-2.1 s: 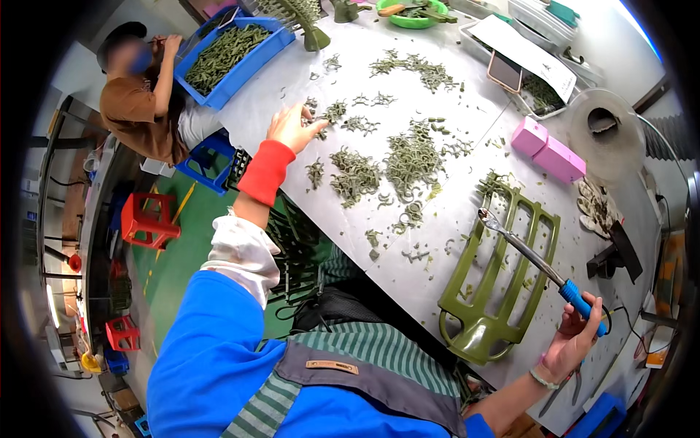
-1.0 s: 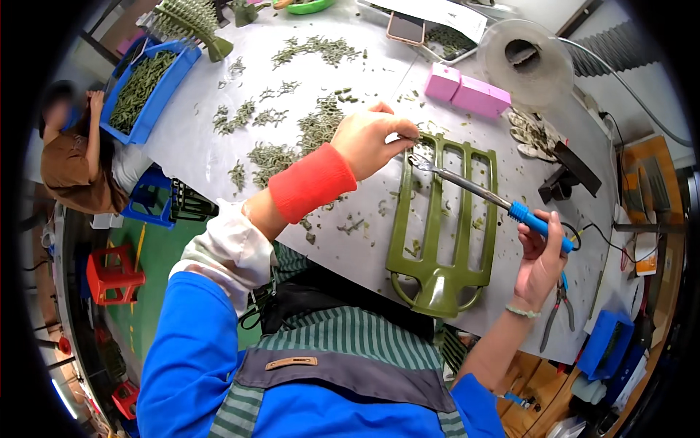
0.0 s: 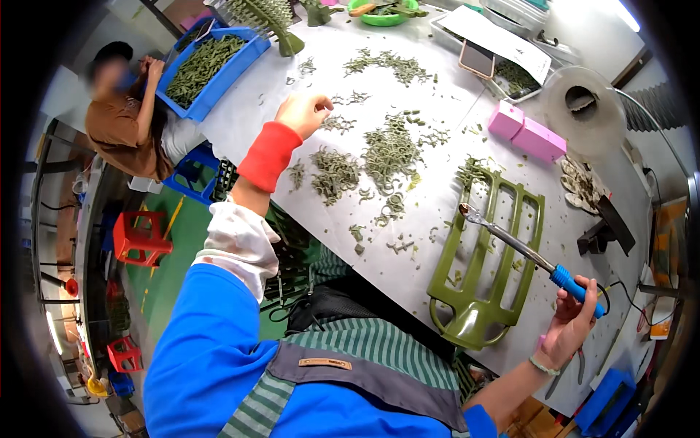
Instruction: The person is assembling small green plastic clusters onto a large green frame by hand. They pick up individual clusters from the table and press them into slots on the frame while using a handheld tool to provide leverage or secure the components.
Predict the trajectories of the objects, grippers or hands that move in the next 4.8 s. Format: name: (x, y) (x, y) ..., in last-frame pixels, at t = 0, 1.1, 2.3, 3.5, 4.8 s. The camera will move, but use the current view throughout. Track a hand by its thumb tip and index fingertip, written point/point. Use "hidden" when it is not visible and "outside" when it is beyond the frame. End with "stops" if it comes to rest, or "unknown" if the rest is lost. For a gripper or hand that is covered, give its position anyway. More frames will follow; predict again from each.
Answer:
blue-handled soldering iron: (536, 258) (542, 263) (542, 269) (534, 254) (538, 273)
left hand: (326, 111)/(329, 106) (330, 135)/(332, 130) (401, 128)/(400, 122) (470, 197)/(475, 190) (346, 177)/(353, 170)
right hand: (595, 284)/(581, 280) (598, 291)/(585, 286) (602, 298)/(589, 293) (589, 279)/(575, 273) (600, 298)/(585, 295)

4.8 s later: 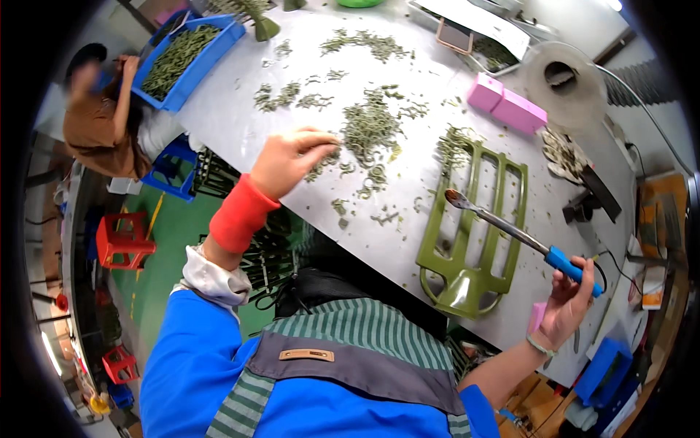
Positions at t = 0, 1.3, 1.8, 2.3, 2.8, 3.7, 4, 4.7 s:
blue-handled soldering iron: (529, 241) (523, 246) (529, 247) (526, 242) (533, 253) (527, 255) (529, 258) (518, 242)
small green plastic cluster: hidden hidden (297, 136) (455, 185) (455, 189) hidden hidden hidden
small green plastic cluster: hidden hidden hidden hidden hidden (317, 163) (380, 166) (447, 194)
left hand: (329, 151)/(336, 143) (298, 123)/(285, 113) (295, 140)/(289, 136) (447, 183)/(453, 176) (450, 184)/(457, 175) (316, 167)/(317, 154) (371, 175)/(380, 161) (443, 191)/(450, 186)
right hand: (594, 264)/(578, 262) (592, 267)/(577, 266) (594, 271)/(579, 268) (586, 263)/(571, 260) (593, 274)/(580, 271) (596, 277)/(579, 275) (597, 281)/(581, 278) (581, 263)/(565, 259)

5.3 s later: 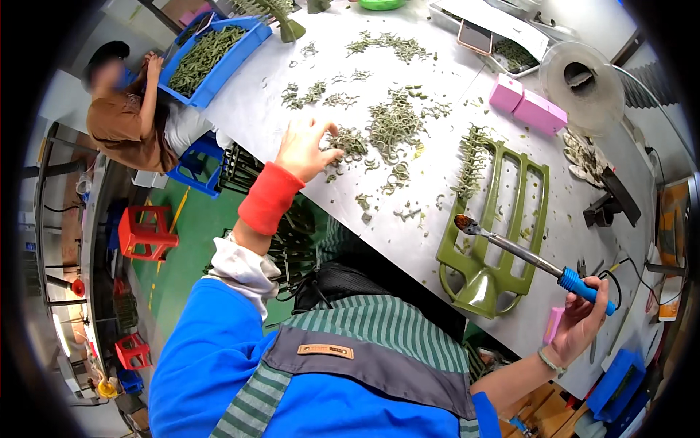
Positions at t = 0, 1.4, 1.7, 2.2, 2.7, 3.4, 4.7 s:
blue-handled soldering iron: (542, 264) (542, 261) (545, 273) (553, 271) (560, 269) (565, 207) (567, 220)
small green plastic cluster: hidden hidden hidden (321, 153) (326, 150) (505, 146) hidden
left hand: (337, 150)/(334, 135) (458, 200)/(466, 193) (379, 138)/(370, 131) (321, 157)/(312, 156) (324, 153)/(321, 149) (504, 142)/(510, 136) (368, 147)/(352, 135)
right hand: (608, 284)/(591, 284) (605, 282)/(592, 280) (610, 293)/(594, 292) (616, 298)/(601, 294) (624, 298)/(608, 295) (615, 230)/(601, 226) (625, 252)/(611, 248)

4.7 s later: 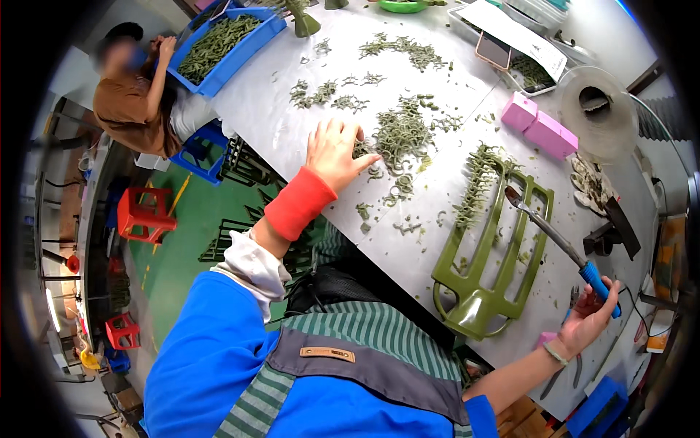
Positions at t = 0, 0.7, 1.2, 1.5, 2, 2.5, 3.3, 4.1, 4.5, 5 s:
small green plastic cluster: hidden (464, 151) (511, 173) (509, 171) hidden hidden hidden hidden hidden hidden
small green plastic cluster: hidden hidden hidden hidden hidden (366, 148) (512, 181) hidden hidden hidden
small green plastic cluster: hidden hidden hidden hidden hidden hidden hidden hidden (394, 137) (515, 191)
left hand: (373, 154)/(358, 141) (458, 153)/(463, 142) (508, 172)/(515, 166) (504, 173)/(511, 165) (367, 137)/(356, 122) (364, 154)/(363, 143) (508, 181)/(513, 175) (356, 152)/(361, 135) (386, 140)/(390, 135) (508, 190)/(515, 183)
right hand: (620, 286)/(607, 280) (618, 286)/(605, 281) (609, 262)/(595, 257) (614, 272)/(601, 268) (619, 287)/(606, 282) (618, 290)/(604, 285) (608, 267)/(596, 263) (619, 289)/(606, 285) (616, 293)/(603, 287) (611, 278)/(598, 275)

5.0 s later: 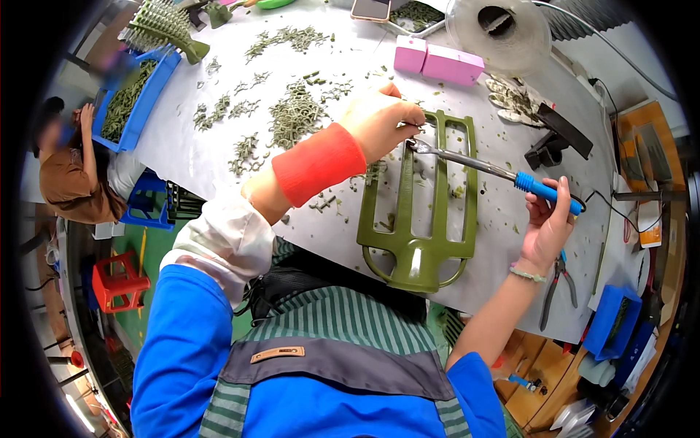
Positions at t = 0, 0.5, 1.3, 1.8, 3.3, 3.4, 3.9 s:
blue-handled soldering iron: (499, 172) (508, 185) (508, 192) (500, 183) (503, 199) stops
small green plastic cluster: hidden hidden (271, 124) (416, 133) hidden hidden hidden
small green plastic cluster: hidden hidden hidden hidden hidden (250, 133) (363, 133)
left hand: (412, 132)/(418, 121) (417, 132)/(419, 120) (267, 128)/(269, 122) (412, 136)/(418, 127) (255, 128)/(248, 116) (248, 138)/(244, 125) (354, 136)/(361, 124)
right hand: (565, 182)/(548, 184) (581, 198)/(564, 199) (584, 205)/(566, 207) (570, 194)/(552, 195) (581, 206)/(562, 209) stops

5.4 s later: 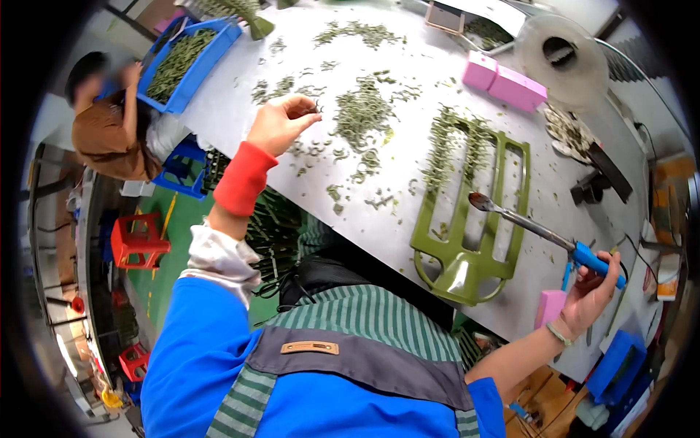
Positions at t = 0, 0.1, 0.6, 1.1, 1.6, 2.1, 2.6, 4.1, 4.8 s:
blue-handled soldering iron: (552, 237) (552, 237) (549, 234) (542, 222) (547, 243) (549, 243) (545, 235) (566, 260) (574, 255)
small green plastic cluster: (317, 109) (352, 112) (474, 167) (471, 173) hidden hidden hidden hidden hidden
small green plastic cluster: hidden hidden hidden hidden hidden (320, 128) (475, 186) hidden hidden
left hand: (318, 117)/(316, 111) (347, 118)/(352, 108) (465, 171)/(473, 160) (464, 172)/(468, 164) (316, 124)/(310, 113) (320, 136)/(322, 127) (467, 187)/(475, 179) (406, 265)/(418, 250) (291, 92)/(295, 81)
right hand: (620, 258)/(602, 257) (619, 259)/(602, 256) (615, 254)/(598, 253) (603, 240)/(587, 239) (616, 265)/(601, 263) (618, 263)/(601, 263) (609, 255)/(592, 253) (626, 301)/(614, 295) (631, 292)/(617, 288)

